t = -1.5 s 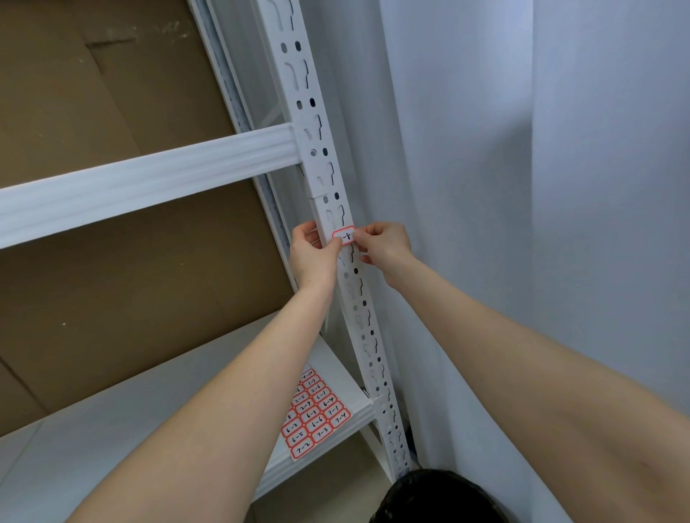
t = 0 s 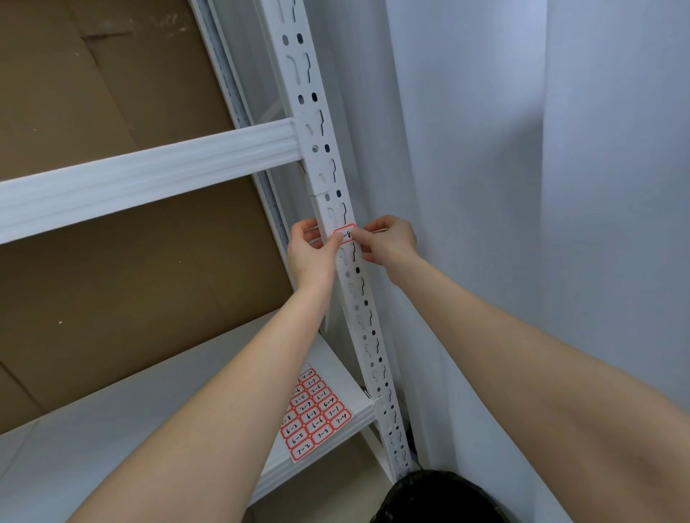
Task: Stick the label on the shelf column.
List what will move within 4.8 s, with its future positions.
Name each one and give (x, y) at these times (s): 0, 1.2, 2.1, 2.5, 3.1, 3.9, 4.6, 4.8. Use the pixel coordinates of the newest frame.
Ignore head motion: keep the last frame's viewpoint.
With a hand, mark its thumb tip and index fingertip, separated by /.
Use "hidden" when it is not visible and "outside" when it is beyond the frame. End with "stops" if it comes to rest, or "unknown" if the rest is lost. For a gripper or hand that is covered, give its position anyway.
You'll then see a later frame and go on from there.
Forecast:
left hand: (340, 231)/(318, 219) (335, 227)/(332, 218) (347, 237)/(333, 218) (342, 237)/(334, 219) (337, 236)/(334, 218) (340, 220)/(328, 215) (334, 224)/(331, 216) (342, 226)/(333, 213)
right hand: (349, 230)/(365, 231) (351, 227)/(340, 225) (352, 242)/(343, 230) (351, 242)/(342, 230) (355, 236)/(348, 233) (345, 226)/(339, 221) (348, 230)/(345, 221) (357, 233)/(349, 223)

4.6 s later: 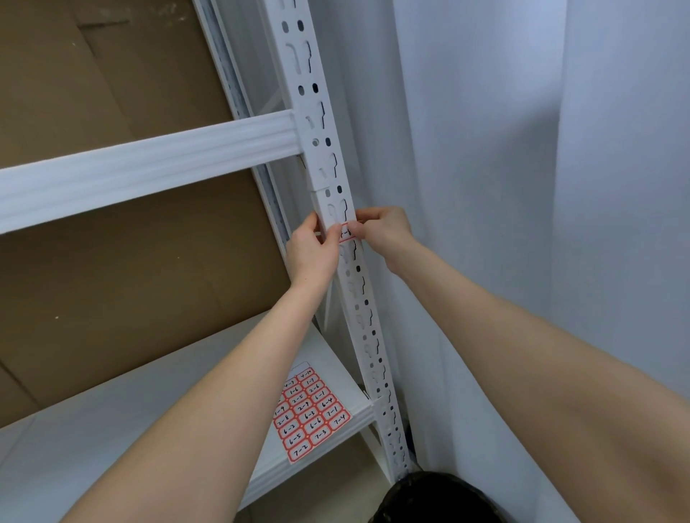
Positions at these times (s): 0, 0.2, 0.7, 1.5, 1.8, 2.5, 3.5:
left hand: (334, 221)/(331, 212) (342, 223)/(334, 209) (338, 229)/(333, 213) (344, 234)/(333, 212) (339, 233)/(335, 213) (343, 226)/(334, 218) (334, 226)/(331, 219)

